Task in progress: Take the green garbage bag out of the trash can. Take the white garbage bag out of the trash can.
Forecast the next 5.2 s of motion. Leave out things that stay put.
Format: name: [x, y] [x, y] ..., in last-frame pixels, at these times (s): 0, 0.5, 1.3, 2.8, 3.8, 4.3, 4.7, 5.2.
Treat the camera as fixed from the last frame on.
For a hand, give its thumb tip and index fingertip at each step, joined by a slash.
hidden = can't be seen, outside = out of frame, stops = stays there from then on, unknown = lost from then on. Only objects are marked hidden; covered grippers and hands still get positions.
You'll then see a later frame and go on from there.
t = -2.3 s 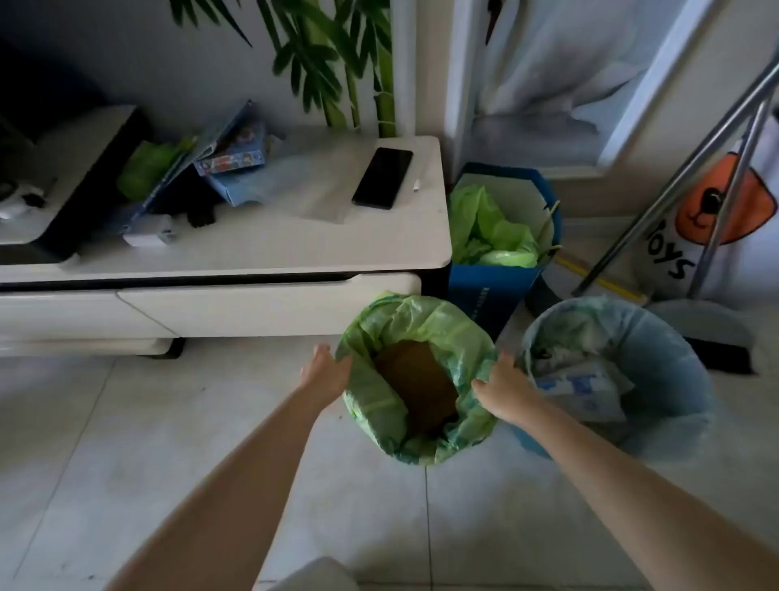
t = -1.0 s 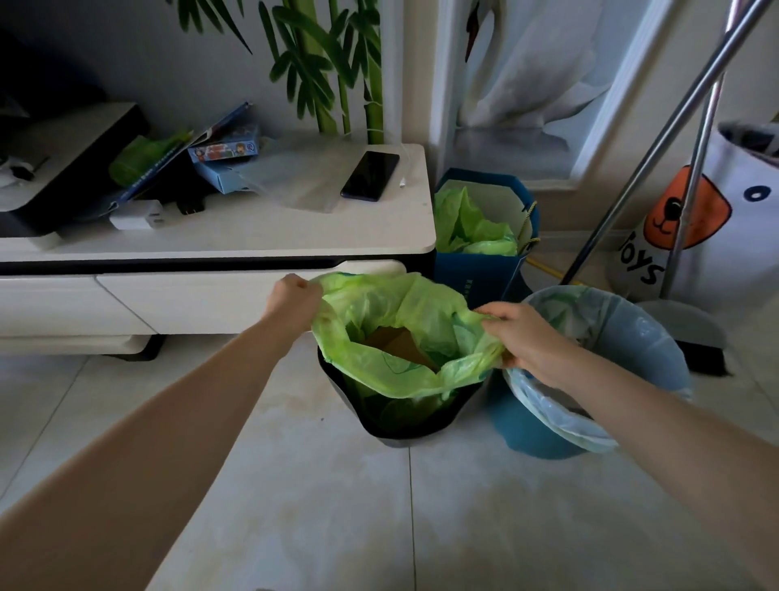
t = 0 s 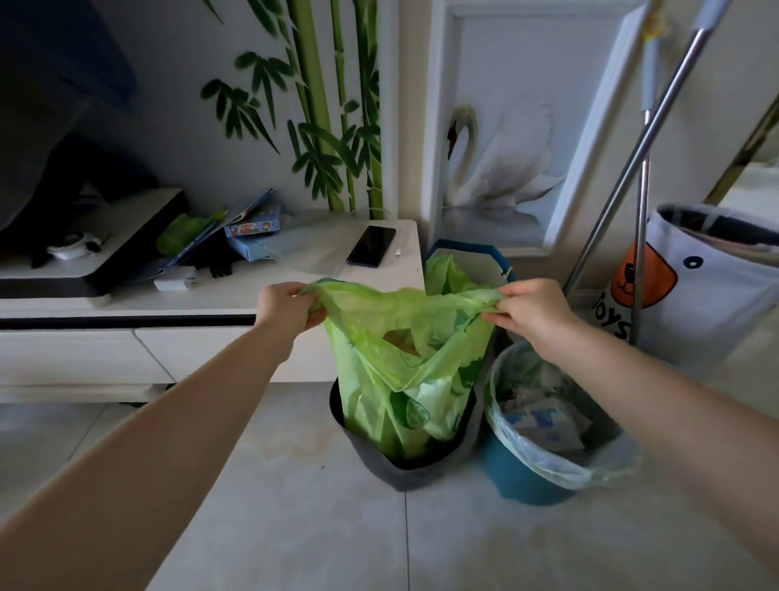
green lemon-print garbage bag: [404, 363] [403, 320] [415, 553] [384, 566] [402, 519] [453, 516] stops
left hand: [313, 295]/[320, 294] [264, 167]/[258, 170] [158, 363]/[140, 334] [267, 448]/[274, 445] [284, 439]/[294, 416] [462, 392]/[464, 394] unknown
right hand: [495, 309]/[486, 299] [562, 197]/[565, 169] [742, 327]/[748, 340] [472, 549]/[516, 559] [533, 468]/[539, 479] [637, 445]/[634, 453] [649, 433]/[647, 444] [645, 417]/[645, 417]

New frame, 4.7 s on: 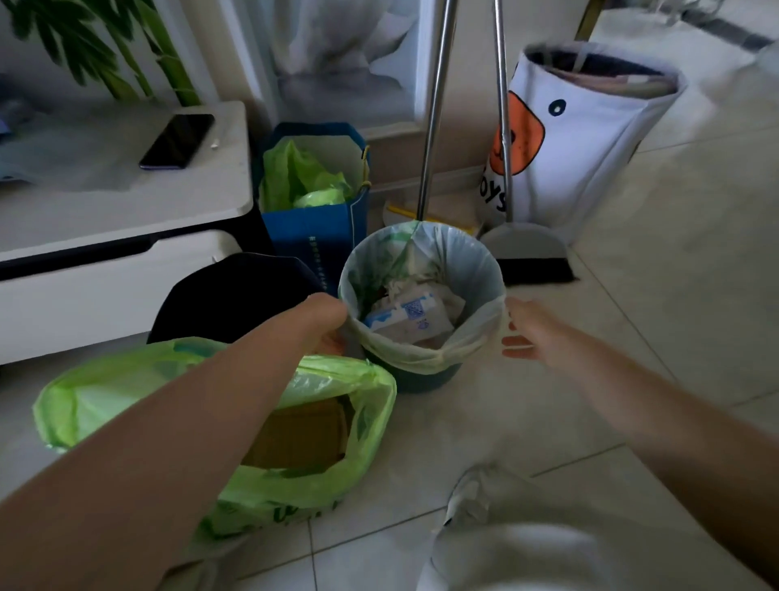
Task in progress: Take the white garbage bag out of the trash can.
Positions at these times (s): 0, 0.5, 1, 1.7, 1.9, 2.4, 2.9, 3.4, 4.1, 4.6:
white drawstring garbage bag: [421, 296] [422, 289] [424, 263] [417, 276] [414, 280] [420, 217] [416, 225] [422, 298] [404, 307] [417, 291]
right hand: [502, 299]/[505, 310] [502, 283]/[503, 283] [531, 256]/[521, 257] [514, 252]/[526, 244] [538, 243]/[535, 253] [548, 174]/[549, 175] [544, 191]/[543, 190] [556, 304]/[557, 304] [407, 263]/[432, 244] [473, 227]/[478, 232]

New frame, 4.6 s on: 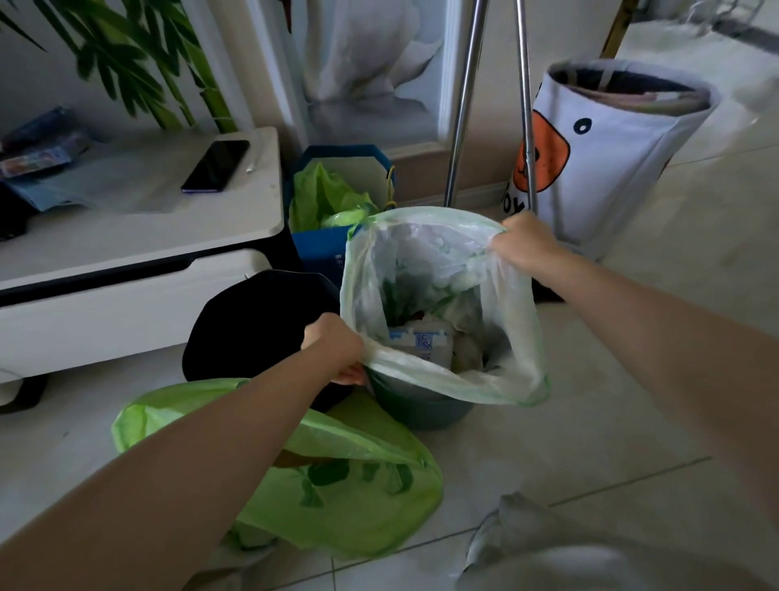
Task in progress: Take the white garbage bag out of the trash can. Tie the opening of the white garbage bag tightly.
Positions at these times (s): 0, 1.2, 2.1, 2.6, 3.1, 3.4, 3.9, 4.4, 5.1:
white drawstring garbage bag: [441, 311] [439, 246] [650, 251] outside outside [637, 516] [492, 470] [455, 475] [471, 476]
left hand: [341, 343]/[350, 364] [351, 208]/[352, 210] [238, 80]/[237, 63] [454, 138]/[448, 139] [485, 283]/[477, 290] [411, 402]/[406, 399] [307, 413]/[308, 422] [278, 439]/[276, 435] [448, 390]/[431, 333]
right hand: [498, 248]/[503, 253] [528, 73]/[516, 91] outside unknown

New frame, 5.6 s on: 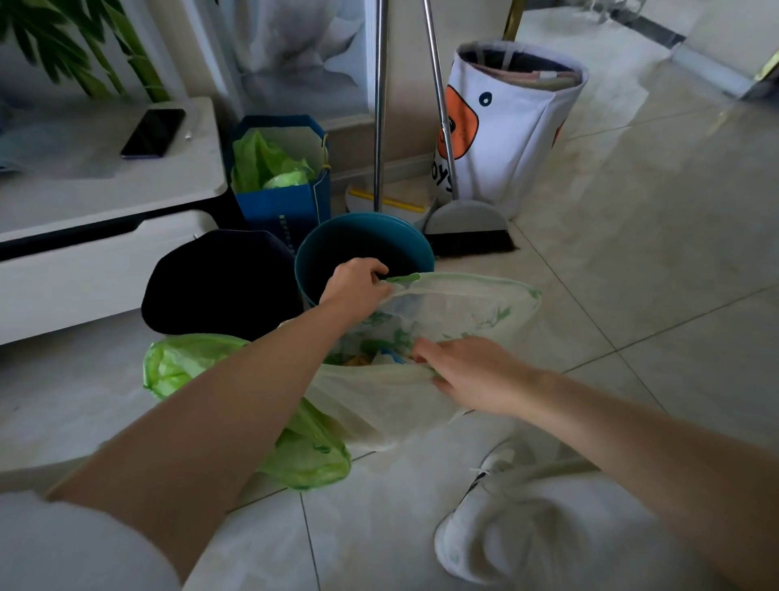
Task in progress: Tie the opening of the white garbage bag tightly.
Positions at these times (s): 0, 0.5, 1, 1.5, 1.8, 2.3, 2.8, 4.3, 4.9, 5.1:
white drawstring garbage bag: [402, 359] [402, 367] [411, 406] [420, 432] [417, 429] [432, 421] [400, 428] [355, 456] [347, 439] [342, 436]
left hand: [390, 281]/[385, 262] [391, 277]/[391, 276] [397, 234]/[395, 235] [421, 265]/[418, 256] [452, 355]/[431, 301] [422, 326]/[427, 350] [425, 343]/[424, 334] [383, 383]/[408, 381] [369, 336]/[380, 355] [353, 318]/[367, 331]
right hand: [432, 372]/[417, 355] [445, 347]/[435, 349] [474, 251]/[474, 238] [424, 262]/[414, 254] [417, 252]/[400, 257] [450, 218]/[429, 214] [442, 203]/[423, 198] [428, 237]/[423, 237] [381, 341]/[384, 346] [384, 348]/[386, 377]

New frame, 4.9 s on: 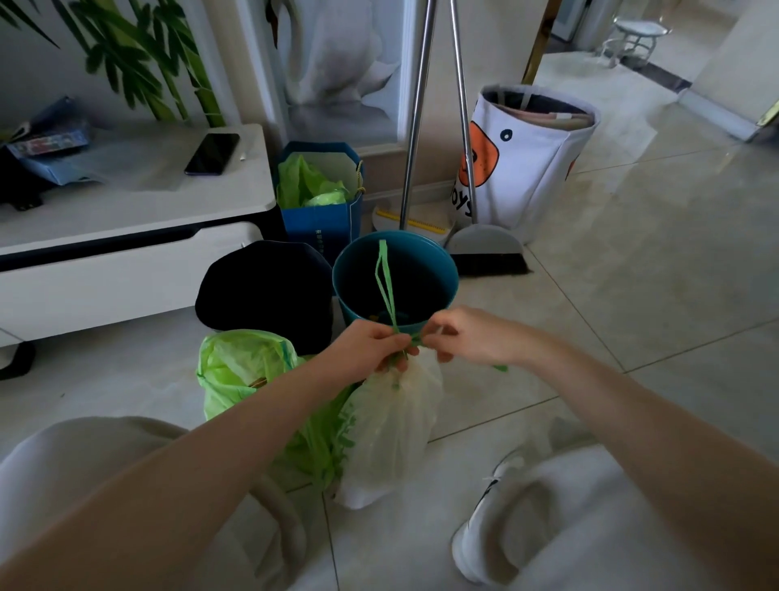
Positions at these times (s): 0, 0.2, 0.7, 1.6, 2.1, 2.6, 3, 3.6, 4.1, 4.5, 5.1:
white drawstring garbage bag: [387, 424] [383, 420] [387, 426] [384, 427] [386, 429] [389, 420] [395, 418] [400, 418] [414, 407] [447, 385] [440, 391]
left hand: [409, 335]/[418, 353] [395, 319]/[407, 331] [413, 340]/[415, 344] [393, 340]/[384, 338] [389, 343]/[381, 343] [383, 340]/[377, 341] [376, 317]/[383, 322] [323, 357]/[325, 362] [343, 321]/[349, 326] [351, 315]/[355, 317] [295, 362]/[302, 365]
right hand: [420, 340]/[420, 346] [424, 345]/[425, 369] [405, 353]/[401, 350] [408, 336]/[403, 333] [399, 344]/[394, 343] [411, 302]/[421, 323] [460, 262]/[475, 280] [500, 288]/[509, 293] [551, 262]/[554, 271] [561, 259]/[566, 270] [487, 280]/[490, 267]

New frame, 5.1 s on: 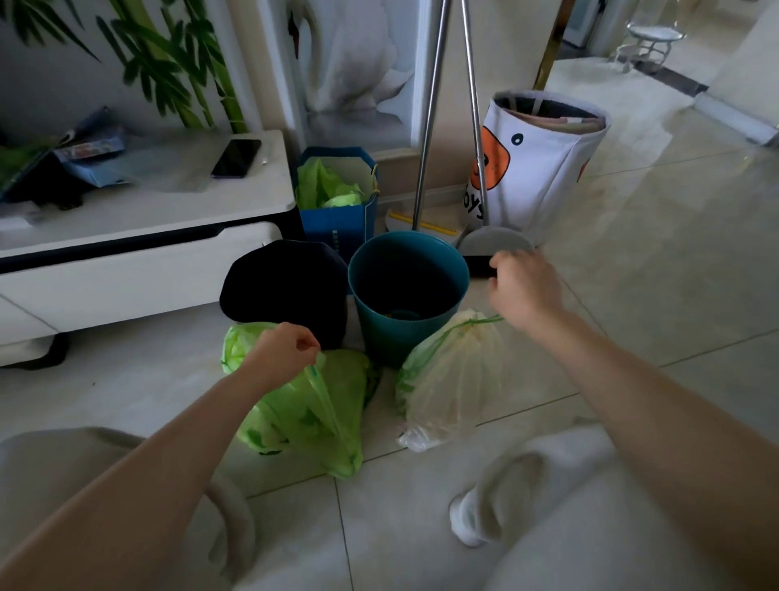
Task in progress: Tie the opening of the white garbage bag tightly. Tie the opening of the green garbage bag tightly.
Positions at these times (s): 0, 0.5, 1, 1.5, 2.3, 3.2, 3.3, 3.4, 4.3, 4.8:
green lemon-print garbage bag: [310, 405] [310, 405] [300, 399] [288, 391] [282, 406] [304, 406] [302, 407] [297, 406] [295, 397] [295, 388]
white drawstring garbage bag: [450, 380] [424, 383] stops
left hand: [313, 351]/[320, 354] [233, 403]/[225, 422] [266, 398]/[258, 405] [236, 409]/[241, 403] [145, 366]/[147, 363] [243, 445]/[238, 446] [238, 437]/[227, 439] [228, 424]/[213, 429] [176, 363]/[176, 366] [146, 296]/[151, 300]
right hand: [496, 275]/[500, 262] [341, 366]/[351, 360] [294, 371]/[321, 347] [289, 351]/[290, 355] [364, 305]/[358, 313] [366, 324]/[365, 329] [366, 323]/[365, 328] [366, 321]/[365, 326] [360, 315]/[365, 322] [356, 230]/[347, 232]

